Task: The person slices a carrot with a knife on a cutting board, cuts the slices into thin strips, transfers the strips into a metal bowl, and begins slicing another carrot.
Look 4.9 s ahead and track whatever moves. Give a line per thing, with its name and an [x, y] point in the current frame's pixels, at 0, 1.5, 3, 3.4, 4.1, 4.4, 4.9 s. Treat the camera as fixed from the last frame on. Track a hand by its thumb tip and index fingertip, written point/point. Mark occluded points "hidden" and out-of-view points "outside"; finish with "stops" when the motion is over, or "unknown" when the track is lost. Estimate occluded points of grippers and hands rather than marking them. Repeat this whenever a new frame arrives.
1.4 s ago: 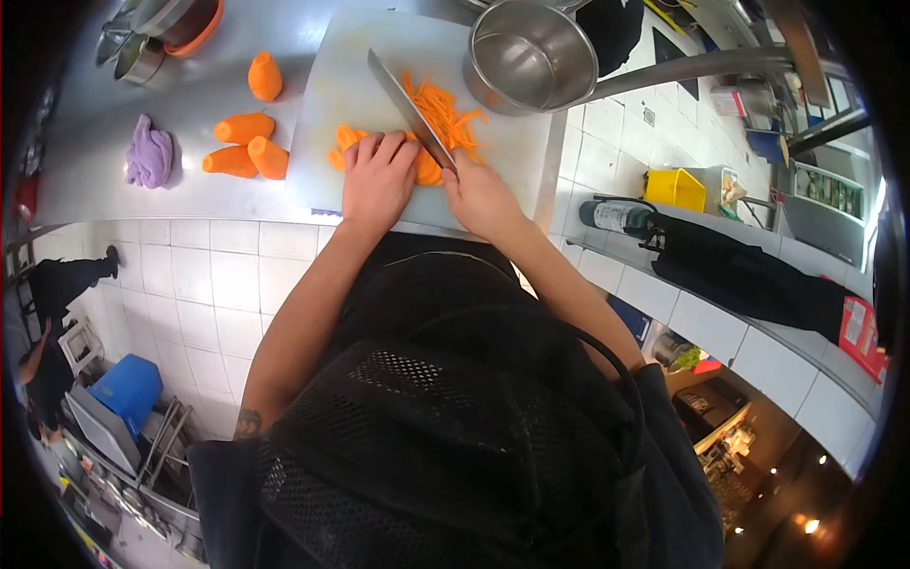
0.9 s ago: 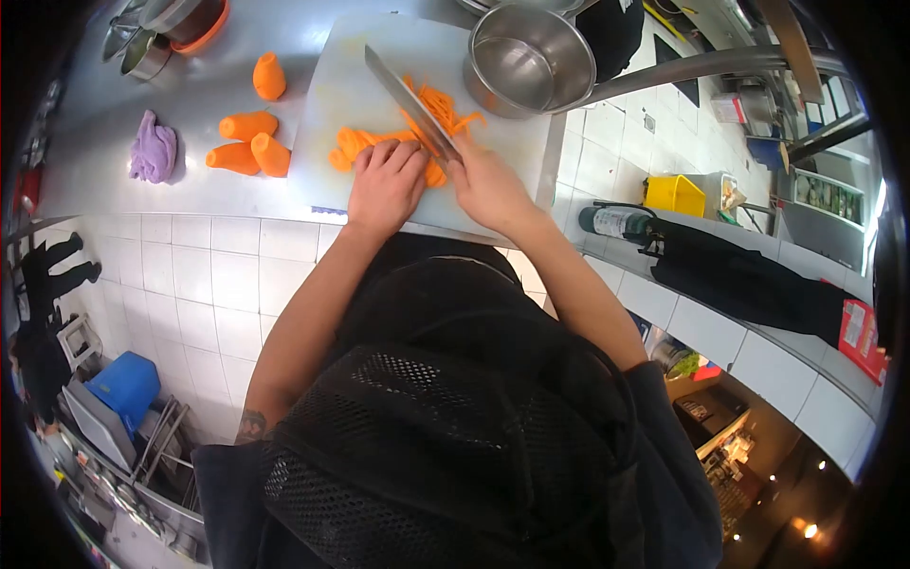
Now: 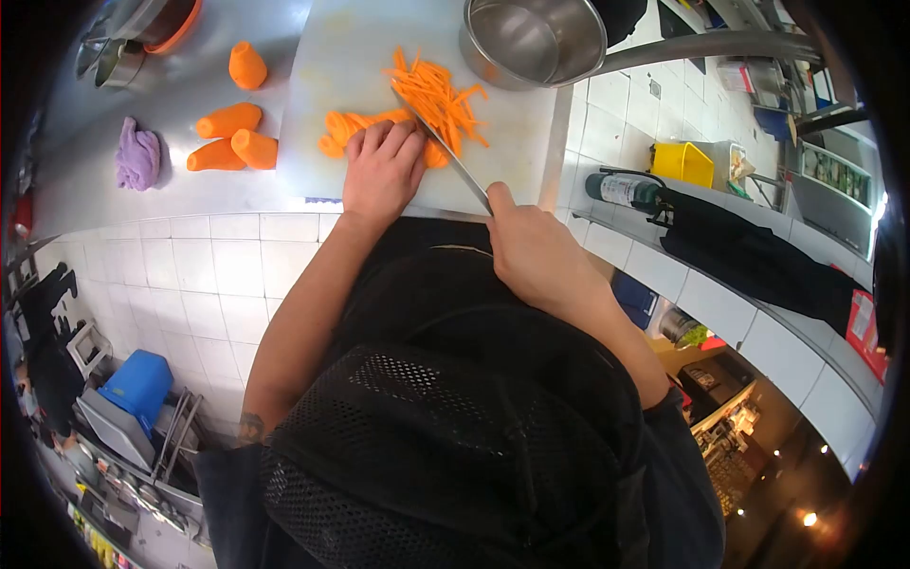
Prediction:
chef's knife: [448, 156] [410, 110] [402, 107] [394, 94] [396, 105] [397, 100] [395, 132]
left hand: [420, 148]/[422, 131] [397, 129]/[399, 110] [394, 130]/[394, 110] [395, 129]/[394, 111] [393, 127]/[390, 110] [385, 128]/[385, 108] [380, 134]/[383, 116]
right hand: [497, 223]/[499, 205] [456, 175]/[456, 152] [439, 169]/[443, 154] [431, 158]/[438, 139] [419, 168]/[429, 152] [415, 160]/[426, 143] [436, 209]/[445, 191]

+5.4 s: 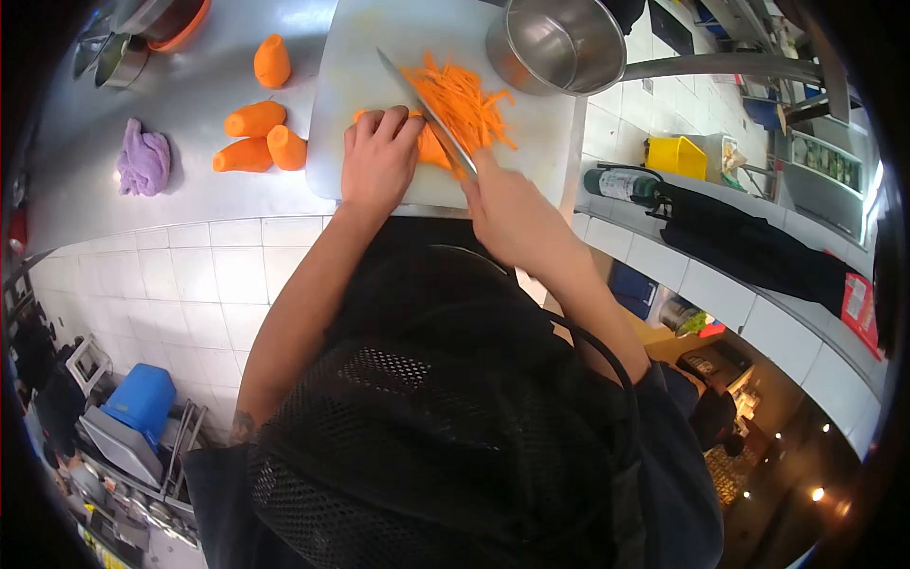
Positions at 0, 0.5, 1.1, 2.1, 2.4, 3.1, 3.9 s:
chef's knife: [434, 122] [443, 143] [415, 99] [423, 123] [433, 134] [429, 112] [402, 119]
left hand: [414, 138]/[419, 119] [411, 137]/[417, 116] [412, 135]/[416, 115] [406, 137]/[408, 121] [404, 135]/[404, 121] [378, 140]/[393, 120] [374, 141]/[394, 121]
right hand: [469, 188]/[476, 171] [474, 207]/[480, 194] [444, 161]/[449, 140] [449, 182]/[458, 165] [462, 189]/[473, 173] [463, 167]/[469, 157] [444, 179]/[454, 169]

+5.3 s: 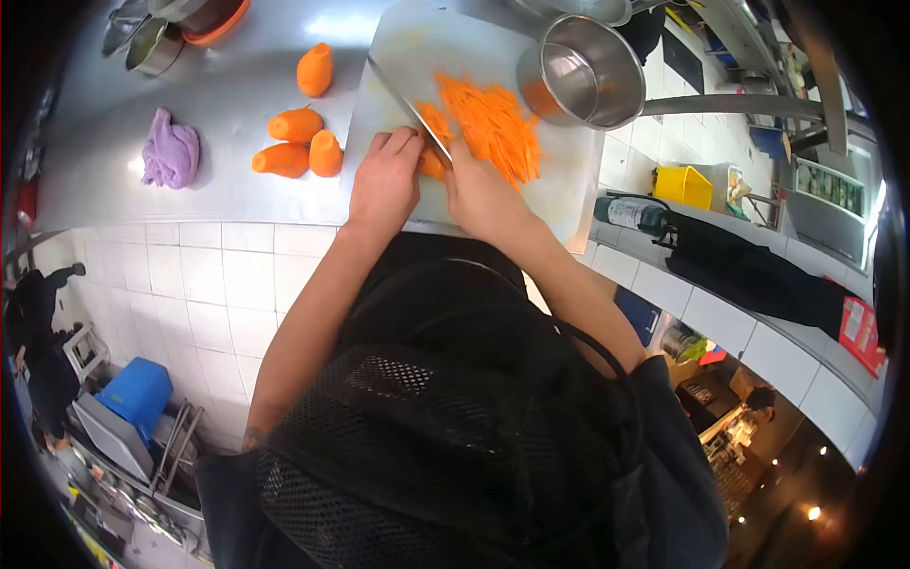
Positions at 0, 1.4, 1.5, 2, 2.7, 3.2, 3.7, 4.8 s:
chef's knife: [415, 115] [425, 121] [426, 120] [434, 111] [439, 139] [442, 97] [421, 151] [392, 123]
left hand: [419, 156]/[425, 144] [404, 154]/[409, 138] [405, 154]/[409, 137] [434, 160]/[434, 153] [430, 163]/[437, 148] [428, 162]/[434, 148] [411, 155]/[415, 140] [400, 156]/[406, 143]
right hand: [458, 174]/[461, 161] [458, 178]/[465, 165] [457, 174]/[464, 160] [467, 163]/[474, 147] [473, 193]/[482, 180] [478, 140]/[483, 128] [482, 229]/[480, 210] [434, 179]/[438, 166]

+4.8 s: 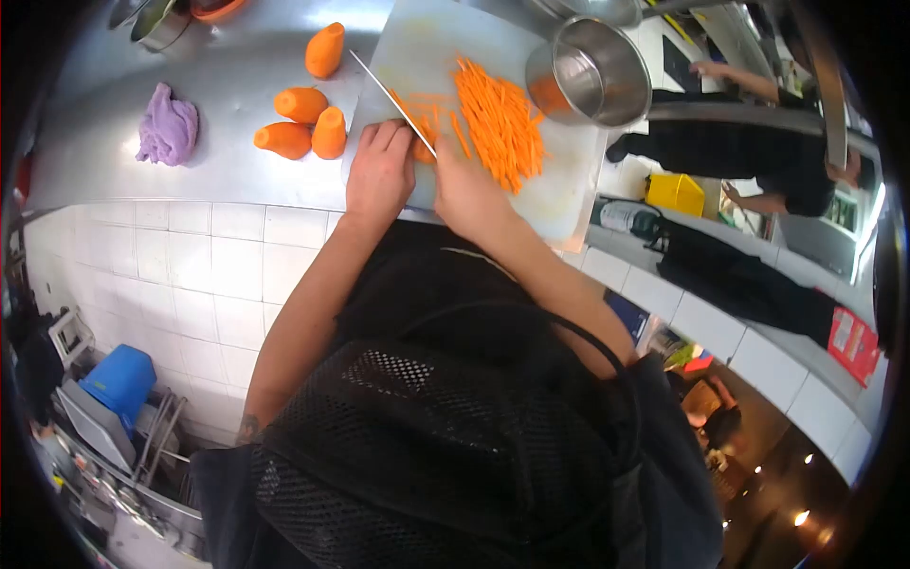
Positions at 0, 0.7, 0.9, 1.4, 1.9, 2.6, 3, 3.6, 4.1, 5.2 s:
chef's knife: [400, 110] [427, 155] [404, 115] [417, 115] [422, 131] [401, 131] [398, 121] [398, 116] [405, 106] [456, 131]
right hand: [439, 169]/[443, 156] [480, 229]/[476, 202] [449, 175]/[450, 157] [451, 166]/[458, 153] [474, 208]/[470, 182] [452, 198]/[452, 177] [438, 177]/[446, 169] [435, 164]/[444, 153] [423, 152]/[436, 145] [488, 193]/[492, 179]

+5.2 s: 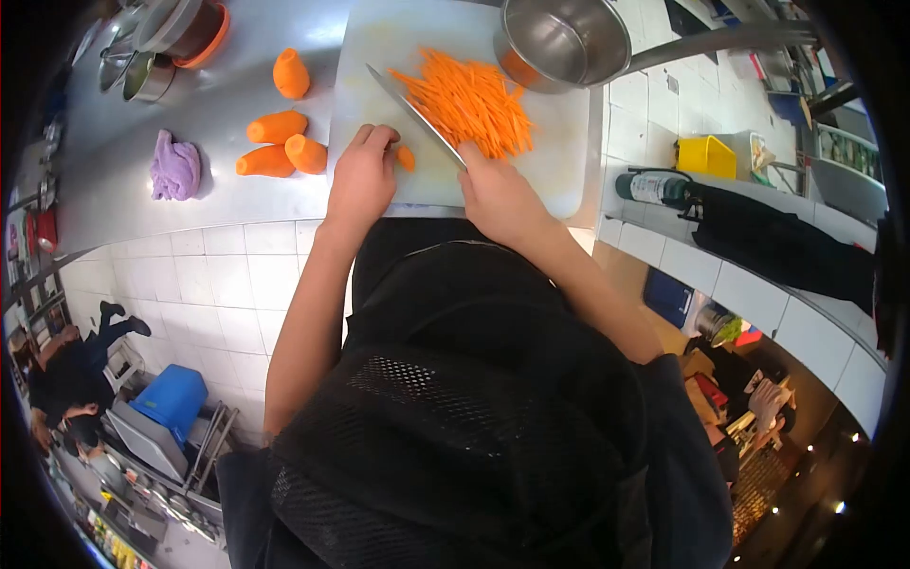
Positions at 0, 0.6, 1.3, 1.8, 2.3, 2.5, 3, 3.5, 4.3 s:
chef's knife: [422, 122] [380, 118] [388, 116] [552, 48] [596, 60] [616, 69] [612, 62] [628, 79] [578, 137]
left hand: [391, 148]/[396, 135] [395, 154]/[397, 149] [393, 155]/[397, 150] [524, 93]/[531, 67] [584, 95]/[579, 28] [604, 80]/[592, 17] [630, 118]/[642, 59] [619, 57]/outside [479, 116]/[476, 97]
right hand: [466, 178]/[469, 163] [426, 162]/[432, 152] [429, 164]/[435, 149] [632, 100]/[633, 80] [652, 97]/[654, 85] [652, 99]/[657, 87] [649, 97]/[658, 84] [657, 109]/[660, 92] [629, 187]/[619, 166]

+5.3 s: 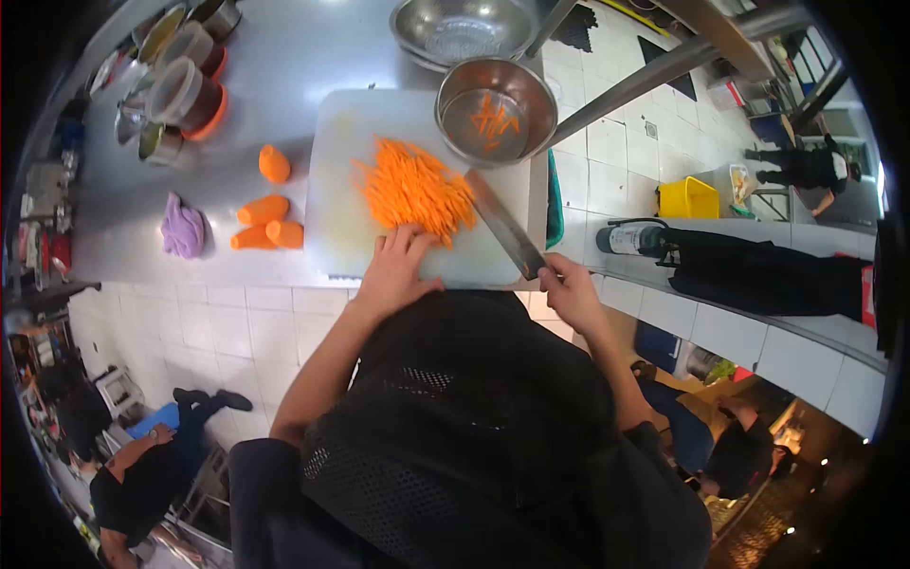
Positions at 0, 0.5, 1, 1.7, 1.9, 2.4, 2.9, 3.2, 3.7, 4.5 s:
chef's knife: [508, 232] [505, 239] [472, 253] [510, 236] [536, 221] [589, 181] [576, 153] [527, 201] [439, 201] [489, 235]
pile of thin carrot strips: [418, 191] [418, 191] [408, 173] [459, 128] [507, 104] [484, 122] [482, 115] stops
left hand: [438, 275]/[433, 234] [421, 229]/[391, 204] [442, 189]/[400, 171] [491, 161]/[453, 124] [519, 128]/[492, 90] [487, 97]/[471, 90] [525, 135]/[511, 85] [379, 141]/[370, 120] [360, 188]/[352, 166] [395, 194]/[386, 162]
right hand: [543, 268]/[537, 264] [529, 269]/[521, 269] [486, 259]/[484, 264] [530, 264]/[526, 269] [549, 241]/[540, 244] [623, 212]/[607, 206] [601, 199]/[589, 195] [567, 282]/[559, 254] [485, 247]/[476, 218] [523, 284]/[512, 274]

